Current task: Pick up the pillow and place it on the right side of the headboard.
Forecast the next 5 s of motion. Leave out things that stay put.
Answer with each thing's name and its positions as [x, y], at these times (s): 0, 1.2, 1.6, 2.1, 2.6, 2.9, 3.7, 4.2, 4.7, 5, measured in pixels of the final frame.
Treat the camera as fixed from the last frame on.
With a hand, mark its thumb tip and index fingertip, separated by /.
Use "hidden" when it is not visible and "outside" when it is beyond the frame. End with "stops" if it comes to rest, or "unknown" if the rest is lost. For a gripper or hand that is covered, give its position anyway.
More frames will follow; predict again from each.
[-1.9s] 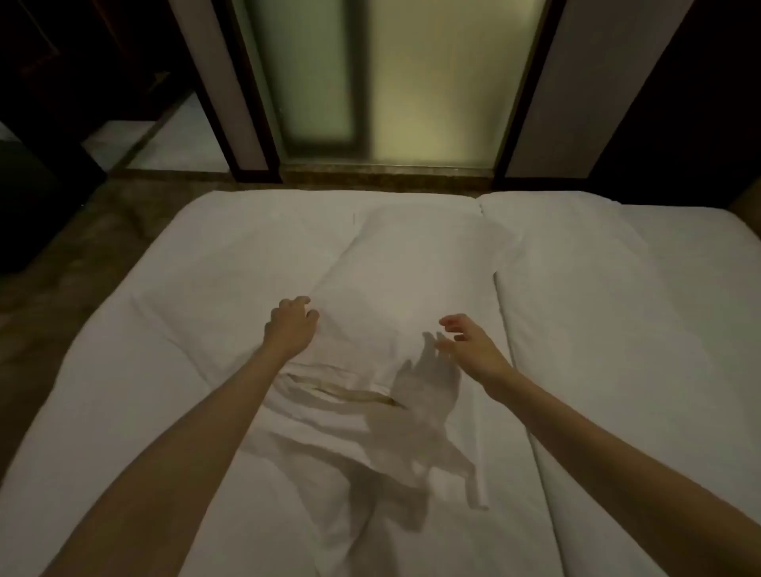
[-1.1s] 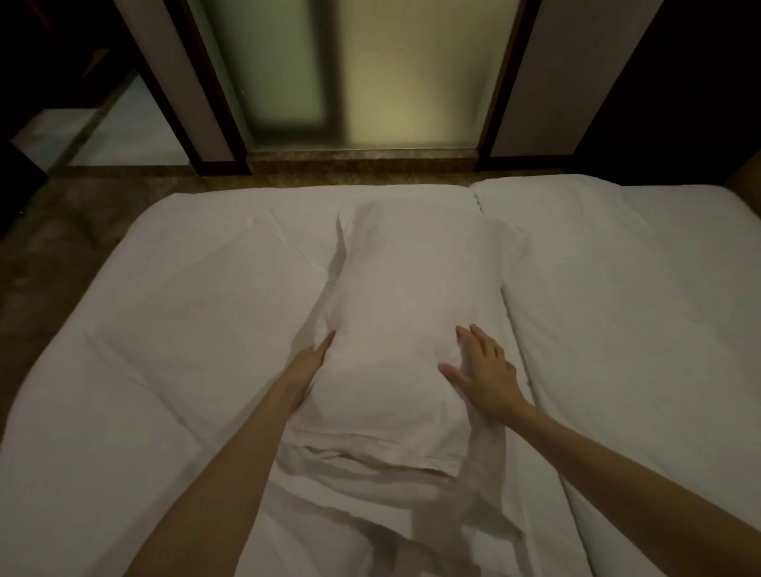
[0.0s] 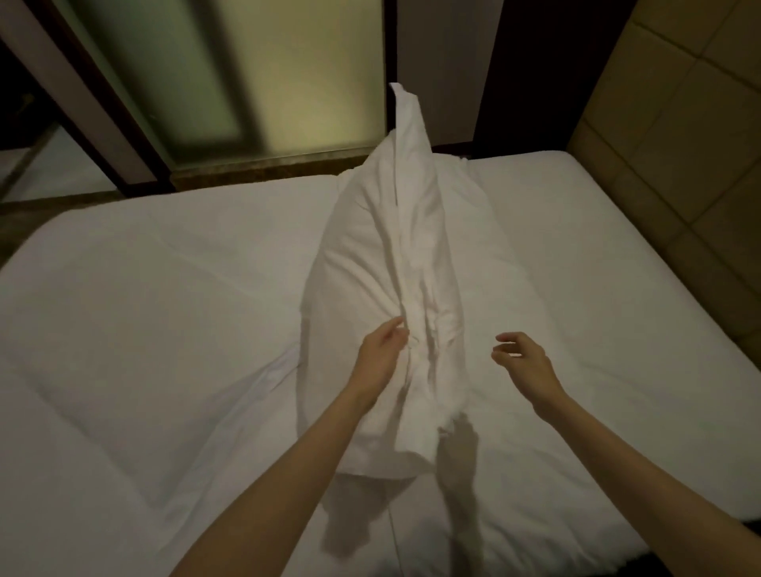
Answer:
white pillow: [383, 303] [436, 324] [472, 324] [581, 263] [618, 165] [631, 135] [583, 188] [579, 194] [583, 197] [596, 185]
left hand: [404, 334]/[403, 319] [376, 301]/[381, 320] [422, 295]/[430, 309] [555, 205]/[573, 222] [574, 91]/[602, 111] [581, 74]/[604, 85] [589, 126]/[571, 125] [593, 136]/[602, 135] [586, 133]/[596, 136] [609, 133]/[618, 137]
right hand: [494, 354]/[495, 341] [487, 306]/[499, 328] [566, 279]/[569, 299] [756, 180]/[753, 209] outside outside [678, 121]/[707, 98] [676, 148]/[689, 156] [721, 149]/[721, 154] outside

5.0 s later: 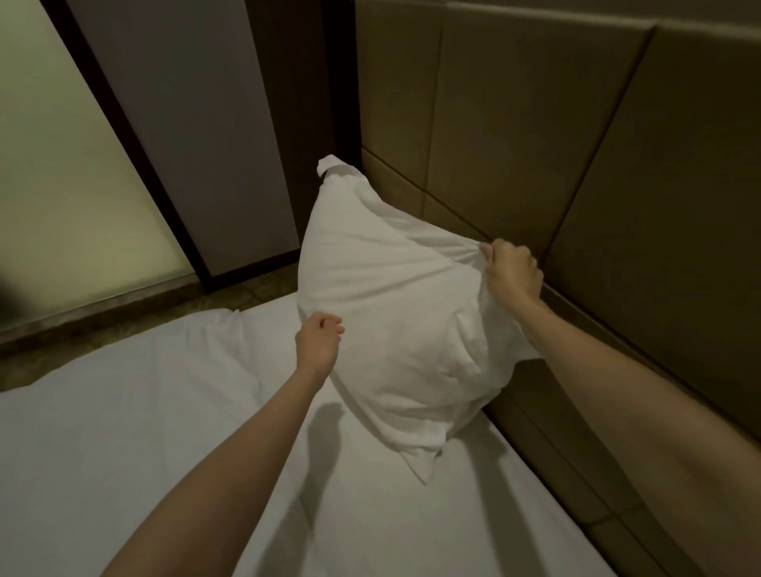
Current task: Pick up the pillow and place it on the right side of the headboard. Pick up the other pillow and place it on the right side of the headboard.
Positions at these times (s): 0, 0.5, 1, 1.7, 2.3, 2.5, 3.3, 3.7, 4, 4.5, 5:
left hand: [324, 321]/[341, 322] [331, 340]/[346, 340] [304, 451]/[343, 455] outside unknown
right hand: [485, 243]/[493, 259] [511, 313]/[516, 320] [538, 406]/[537, 410] outside unknown

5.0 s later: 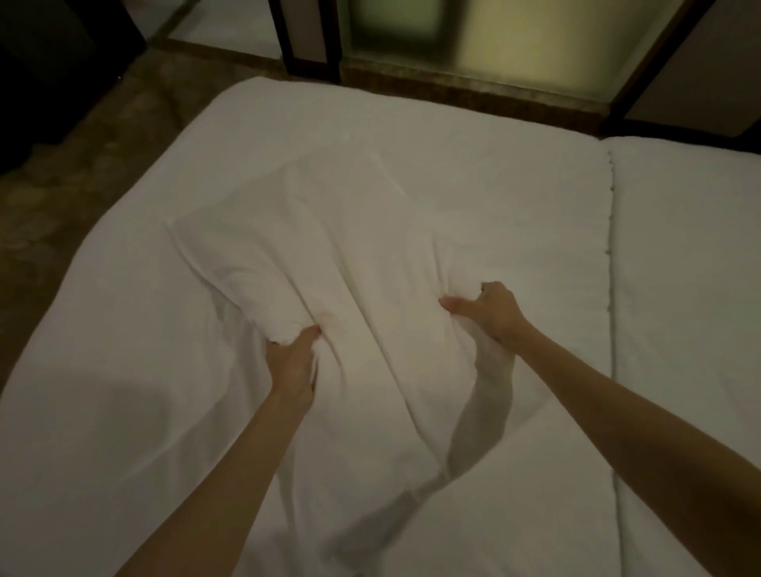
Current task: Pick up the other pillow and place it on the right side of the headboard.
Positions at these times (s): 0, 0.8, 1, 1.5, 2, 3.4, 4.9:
white pillow: [363, 315] outside outside outside outside outside outside
left hand: [322, 328]/[298, 323] outside/[698, 368] outside outside outside outside outside
right hand: [439, 299]/[464, 307] outside unknown

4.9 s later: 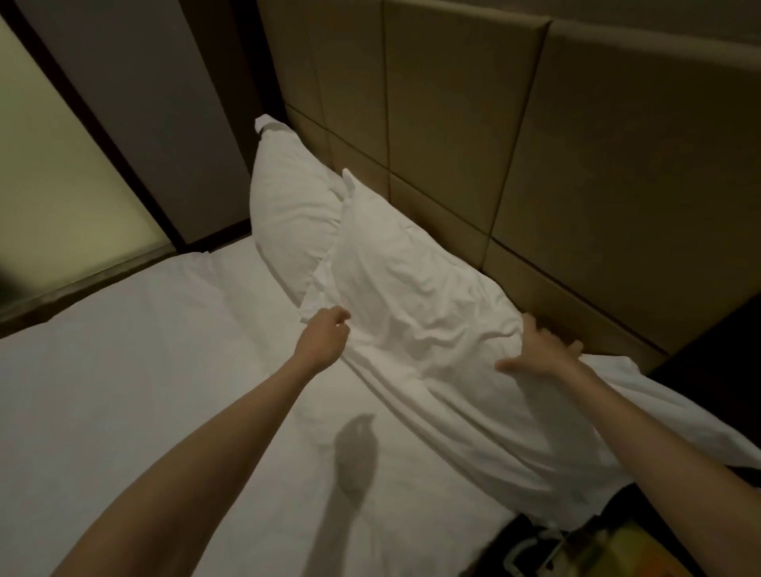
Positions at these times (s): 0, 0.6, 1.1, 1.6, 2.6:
white pillow: [458, 363] [471, 366] [491, 359] [497, 345] [474, 362]
left hand: [341, 324]/[347, 313] [410, 288]/[449, 260] [422, 254]/[414, 246] [438, 238]/[449, 205] [354, 302]/[366, 302]
right hand: [492, 365]/[527, 319] [514, 342]/[517, 344] [512, 285]/[539, 291] [548, 282]/[551, 258] [523, 338]/[532, 333]

